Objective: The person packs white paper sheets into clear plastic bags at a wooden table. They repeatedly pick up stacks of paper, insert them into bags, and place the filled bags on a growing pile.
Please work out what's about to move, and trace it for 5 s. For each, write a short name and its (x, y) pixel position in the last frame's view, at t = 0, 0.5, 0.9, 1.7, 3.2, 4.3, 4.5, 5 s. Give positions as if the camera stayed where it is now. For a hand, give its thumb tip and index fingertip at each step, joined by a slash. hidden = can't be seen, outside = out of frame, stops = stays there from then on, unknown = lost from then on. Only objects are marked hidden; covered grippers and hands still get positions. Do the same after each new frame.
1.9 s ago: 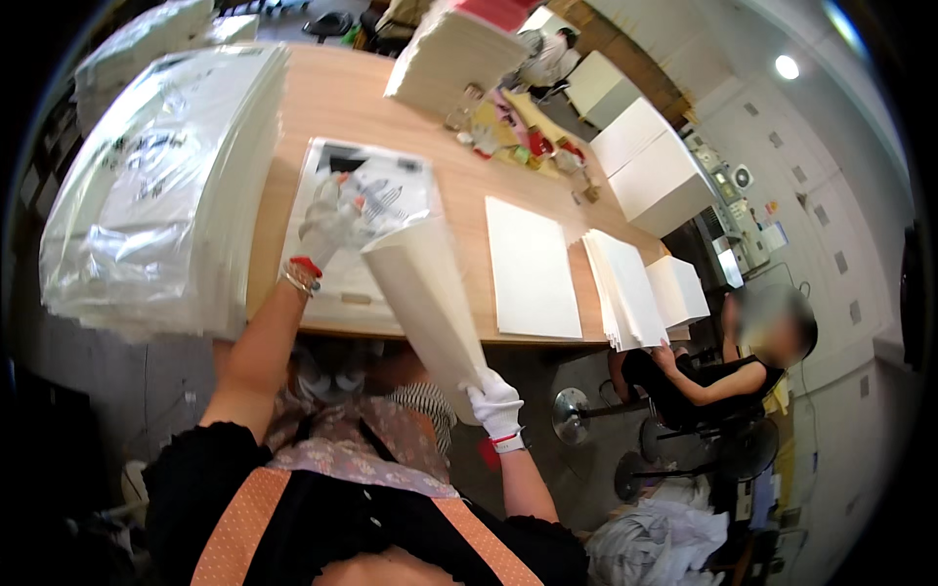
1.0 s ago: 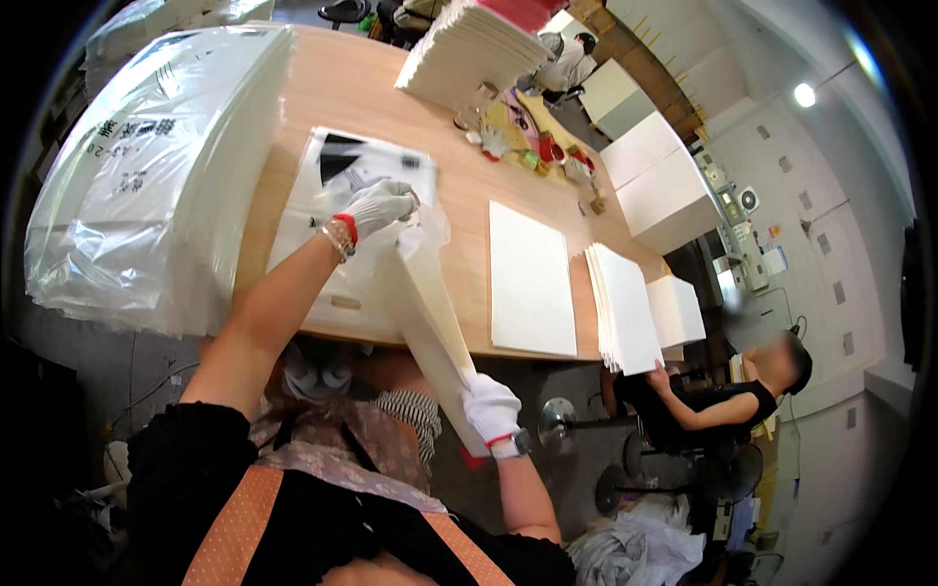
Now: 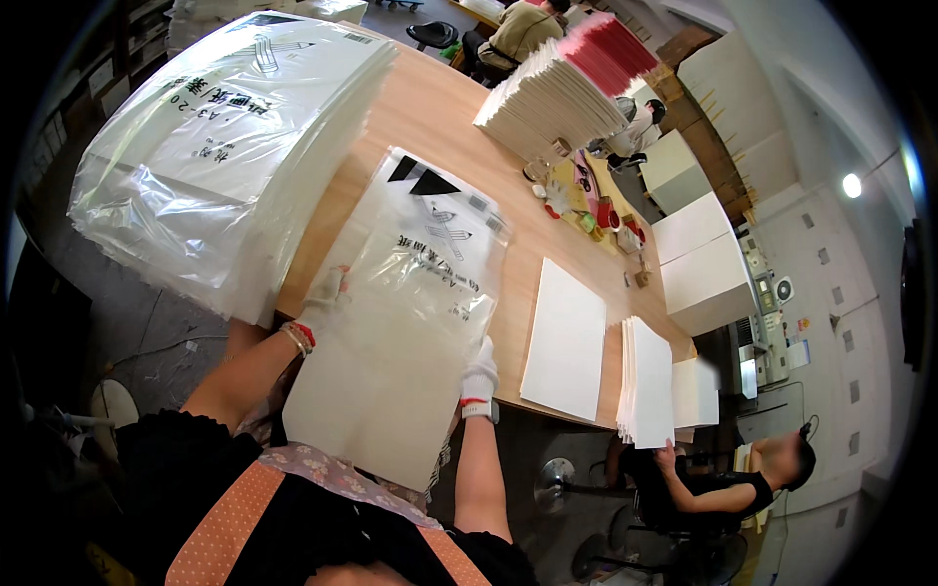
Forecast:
thin sheaf of white paper: (388, 352) (378, 395) (404, 343) (251, 91) (238, 93) stops
clear printed plastic bag: (422, 271) (378, 395) (400, 353) (233, 105) stops
thin sheaf of white paper: (566, 340) (566, 340) (566, 340) (566, 340) (566, 340) (507, 377) (477, 392) (510, 384)
clear printed plastic bag: hidden (408, 255) (408, 255) (408, 255) (431, 267) (412, 261) stops
left hand: (343, 298)/(345, 275) (278, 452)/(282, 439) (291, 407)/(302, 401) (90, 151)/(94, 140) (460, 226)/(460, 223) (468, 389)/(473, 389) (434, 398)/(437, 383) (472, 262)/(482, 222)
right hand: (471, 351)/(485, 338) (415, 484)/(441, 460) (443, 480)/(449, 460) (235, 244)/(233, 239) (400, 275)/(411, 263) (462, 421)/(466, 411) (521, 442)/(500, 431) (484, 426)/(490, 413)

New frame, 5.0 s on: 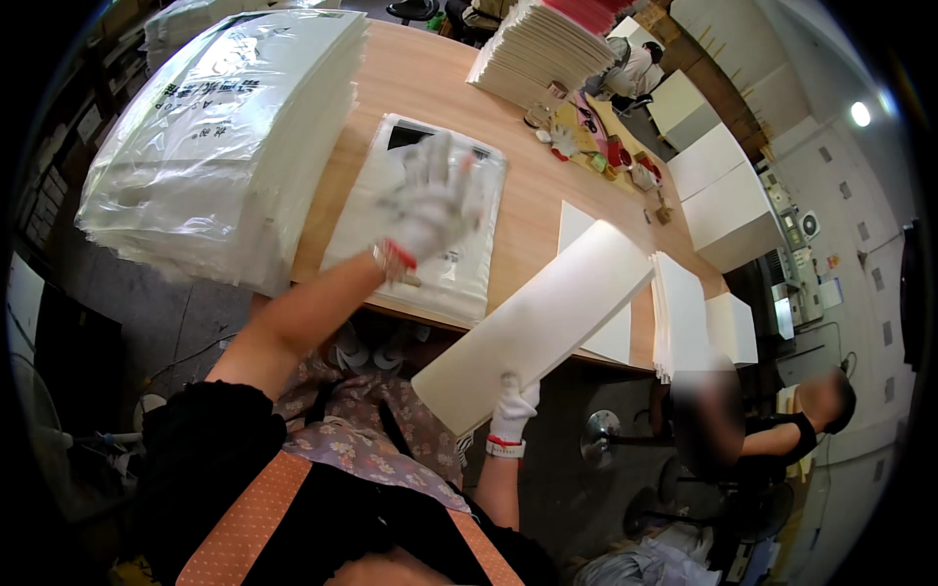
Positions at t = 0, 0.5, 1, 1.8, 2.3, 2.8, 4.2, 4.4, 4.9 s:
thin sheaf of white paper: (535, 325) (495, 312) (425, 287) (401, 318) (430, 276) (218, 50) (219, 77) stops
clear printed plastic bag: (418, 220) (442, 205) (441, 239) (399, 331) (433, 288) (204, 65) (212, 86) stops
clear printed plastic bag: hidden hidden hidden (416, 177) (416, 177) (416, 177) (430, 222) stops
left hand: (470, 198)/(471, 155) (509, 246)/(526, 222) (416, 284)/(429, 265) (318, 385)/(317, 367) (375, 340)/(376, 334) (72, 136)/(79, 128) (406, 233)/(397, 240) (384, 203)/(380, 216) (391, 179)/(390, 183)
right hand: (509, 367)/(515, 354) (506, 352)/(515, 344) (497, 299)/(511, 296) (433, 440)/(445, 411) (460, 385)/(460, 374) (268, 189)/(245, 194) (408, 250)/(398, 253) (404, 250)/(397, 256) (452, 271)/(458, 274)

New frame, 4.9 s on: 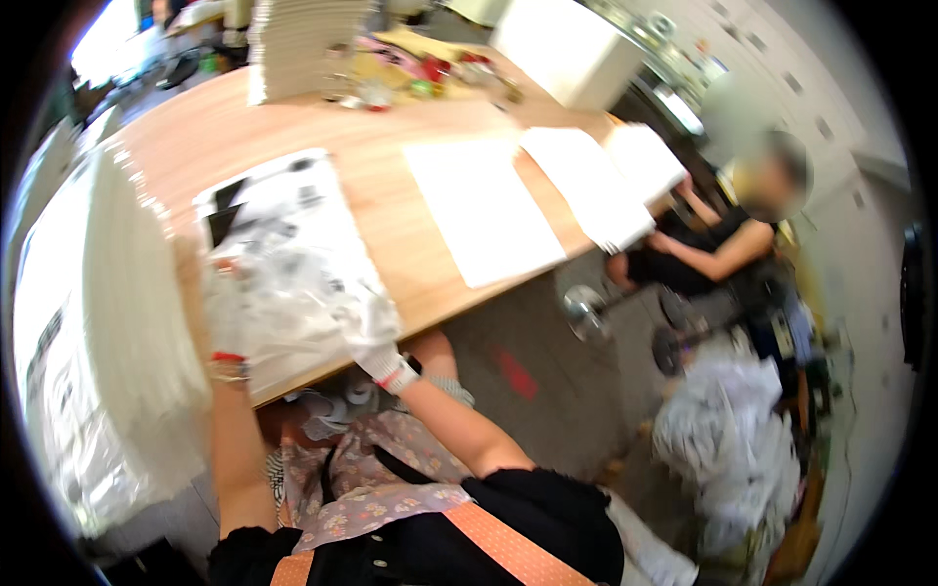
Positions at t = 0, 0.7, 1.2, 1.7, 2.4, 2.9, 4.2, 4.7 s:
thin sheaf of white paper: (484, 208) (484, 208) (493, 214) (483, 268) (477, 315) (424, 323) (346, 383) (326, 368)
clear printed plastic bag: (290, 271) (301, 287) (315, 286) (315, 286) (315, 286) (297, 278) (344, 388) (330, 382)
left hand: (234, 265)/(238, 268) (253, 310)/(234, 282) (357, 396)/(367, 392) (446, 318)/(458, 320) (427, 374)/(430, 336) (332, 242)/(336, 232) (299, 474)/(300, 464) (302, 501)/(305, 498)
right hand: (340, 308)/(348, 308) (422, 311)/(423, 301) (484, 292)/(493, 278) (468, 335)/(469, 332) (464, 365)/(453, 355) (492, 404)/(486, 394) (445, 479)/(429, 457) (456, 442)/(447, 417)

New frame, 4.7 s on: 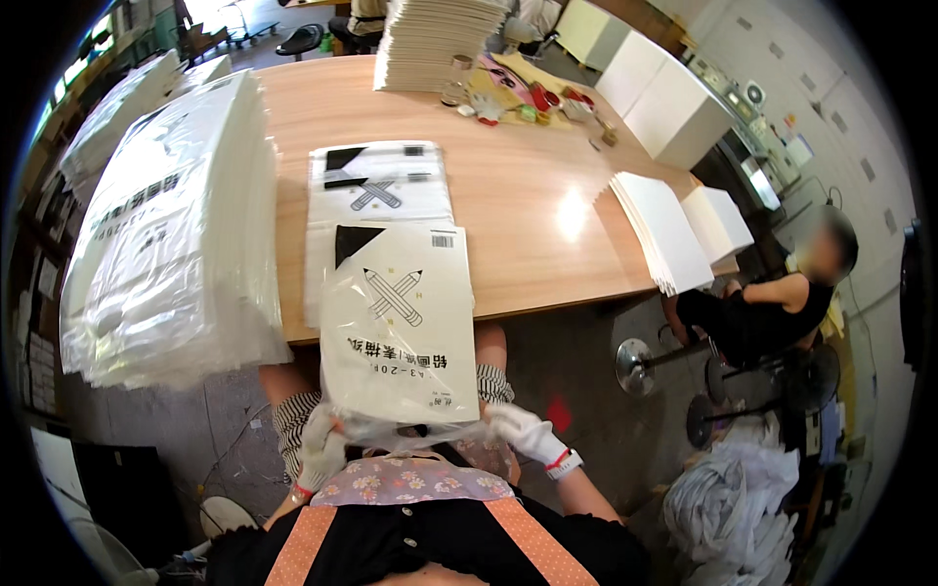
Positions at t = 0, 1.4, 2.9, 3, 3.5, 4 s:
thin sheaf of white paper: (400, 322) (145, 190) stops
clear printed plastic bag: (399, 337) (139, 206) stops
left hand: (334, 437)/(340, 434) (269, 426)/(268, 423) (373, 381)/(365, 375) (377, 378)/(370, 373) (567, 303)/(561, 302) (659, 251)/(640, 260)
right hand: (496, 424)/(493, 401) (482, 365)/(471, 365) (652, 388)/(644, 393) (661, 383)/(651, 385) (710, 277)/(707, 276) (698, 238)/(718, 234)

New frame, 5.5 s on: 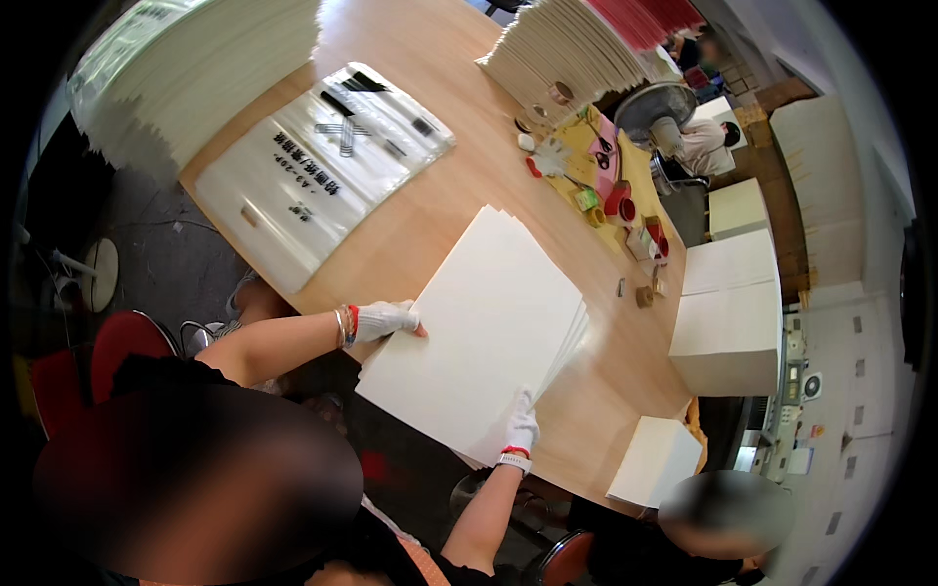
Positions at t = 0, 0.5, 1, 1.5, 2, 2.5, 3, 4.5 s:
thick stack of white paper: (476, 334) (477, 325) (482, 333) (477, 360) (475, 316) stops
left hand: (425, 329)/(430, 332) (313, 301)/(317, 277) (164, 355)/(168, 331) (144, 305)/(142, 304) (225, 202)/(226, 202) (193, 233)/(195, 234) (172, 239)/(174, 240) (169, 216)/(174, 203)
right hand: (520, 420)/(526, 392) (531, 404)/(529, 378) (518, 415)/(526, 390) (506, 426)/(513, 410) (438, 329)/(468, 312) (334, 259)/(365, 272) (337, 244)/(366, 255) (255, 308)/(265, 303)

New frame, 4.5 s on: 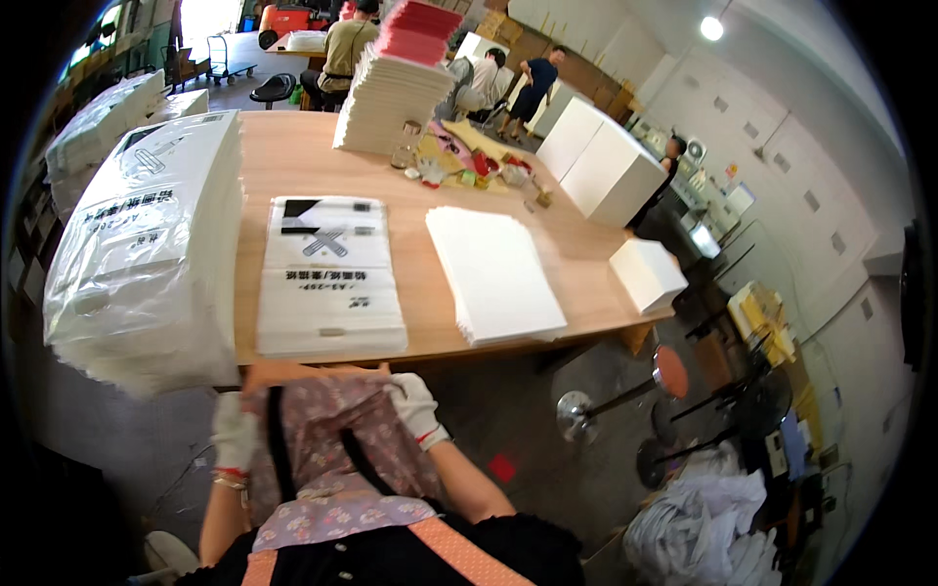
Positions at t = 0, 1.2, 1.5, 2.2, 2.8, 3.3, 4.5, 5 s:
left hand: (243, 414)/(236, 402) (241, 428)/(226, 418) (253, 437)/(237, 421) (249, 449)/(247, 442) (275, 411)/(268, 400) (256, 414)/(251, 401) (265, 430)/(260, 419) (330, 335)/(330, 332)
right hand: (385, 390)/(387, 381) (411, 371)/(424, 355) (384, 409)/(387, 386) (372, 419)/(377, 400) (382, 382)/(387, 367) (387, 387)/(391, 387) (375, 410)/(373, 402) (366, 406)/(366, 398)

